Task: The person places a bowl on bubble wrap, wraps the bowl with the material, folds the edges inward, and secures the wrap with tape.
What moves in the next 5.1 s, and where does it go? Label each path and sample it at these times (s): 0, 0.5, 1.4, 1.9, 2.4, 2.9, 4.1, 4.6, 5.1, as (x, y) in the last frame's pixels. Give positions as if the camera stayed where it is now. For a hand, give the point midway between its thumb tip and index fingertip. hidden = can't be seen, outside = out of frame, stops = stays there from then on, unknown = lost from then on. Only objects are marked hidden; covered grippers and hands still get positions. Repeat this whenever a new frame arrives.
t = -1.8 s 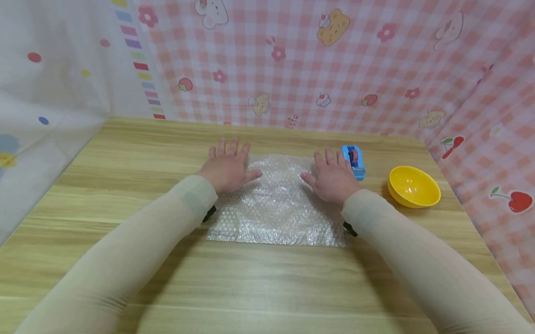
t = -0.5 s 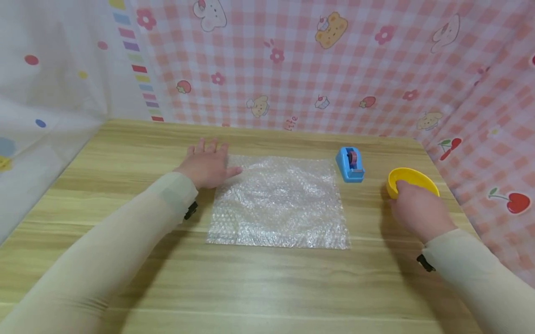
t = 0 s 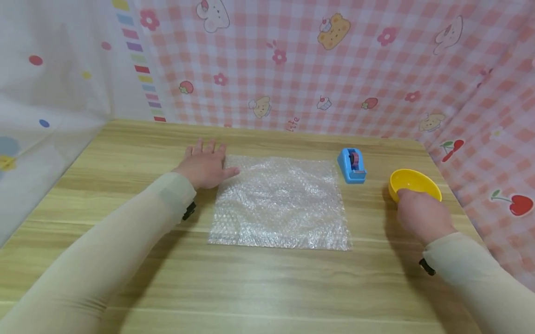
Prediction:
yellow bowl: (415, 186) (413, 185) (341, 174) (299, 183) (283, 184) stops
right hand: (395, 205) (394, 206) (336, 202) (297, 210) (282, 210) stops

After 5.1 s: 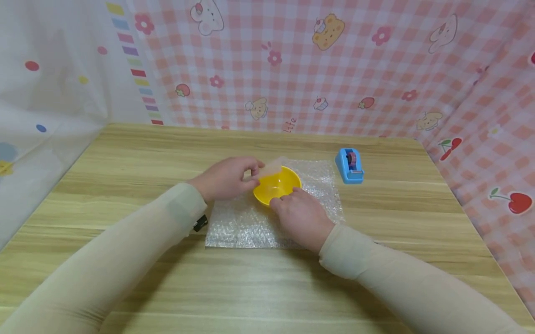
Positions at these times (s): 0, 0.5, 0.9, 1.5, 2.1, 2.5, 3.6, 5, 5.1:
clear bubble wrap sheet: (268, 210) (270, 211) (275, 214) (275, 214) (276, 214) (278, 215) (279, 214) stops
left hand: (257, 181) (260, 189) (261, 192) (268, 186) (277, 179) stops
right hand: (277, 213) (279, 211) (289, 196) (290, 198) (290, 199) (291, 198) (296, 192) (315, 177) (315, 178)

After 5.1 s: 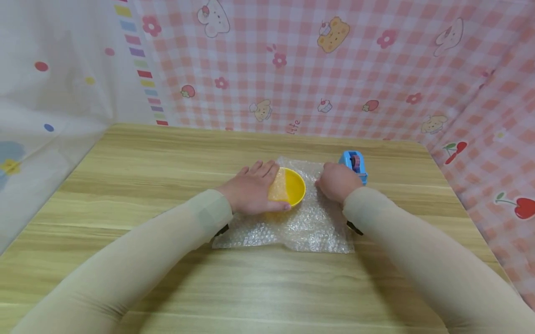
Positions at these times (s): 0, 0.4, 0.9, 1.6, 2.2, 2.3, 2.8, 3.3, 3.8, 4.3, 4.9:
right hand: (318, 180) (319, 180) (318, 179) (319, 166) (323, 166) (320, 167) (308, 169) (300, 171) (293, 176) (289, 182) (285, 189)

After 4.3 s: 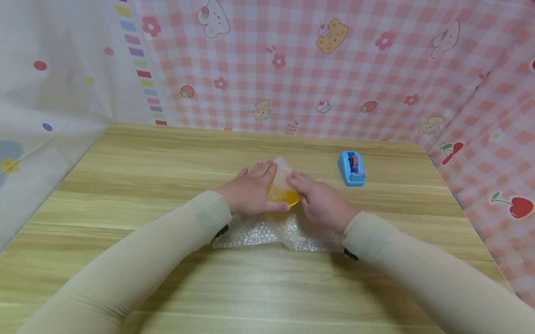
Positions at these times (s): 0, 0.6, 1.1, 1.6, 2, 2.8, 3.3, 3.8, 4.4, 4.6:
right hand: (288, 182) (284, 189) (281, 190) (285, 184) (285, 181) (274, 175) (270, 178) stops

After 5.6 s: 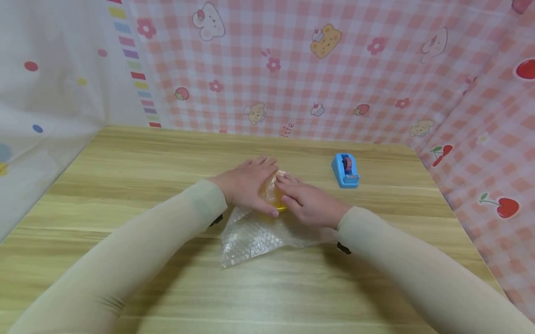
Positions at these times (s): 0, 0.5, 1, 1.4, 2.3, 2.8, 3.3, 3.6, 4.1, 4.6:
right hand: (275, 189) (286, 187) (313, 189) (317, 202) (322, 200) (315, 187) (309, 183) (303, 179) (299, 172) (299, 170)

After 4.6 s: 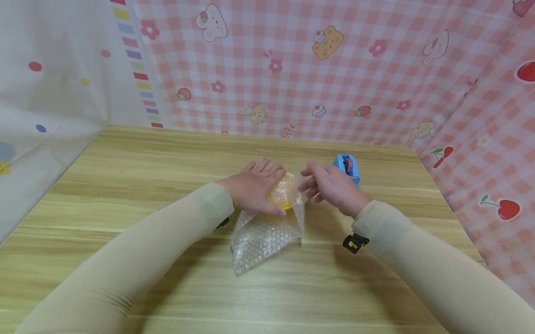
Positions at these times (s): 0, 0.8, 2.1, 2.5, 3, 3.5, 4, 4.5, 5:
yellow bowl: (279, 191) (278, 192) (269, 187) (267, 187) (265, 187) (264, 188) (266, 186) stops
clear bubble wrap sheet: (272, 218) (270, 220) (262, 214) (261, 213) (261, 213) (258, 211) (256, 208) stops
left hand: (284, 189) (283, 188) (257, 164) (251, 169) (251, 168) (249, 168) (248, 173) (241, 204) (237, 209)
right hand: (300, 171) (283, 198) (271, 191) (267, 188) (256, 178) (254, 175) (256, 171) unknown

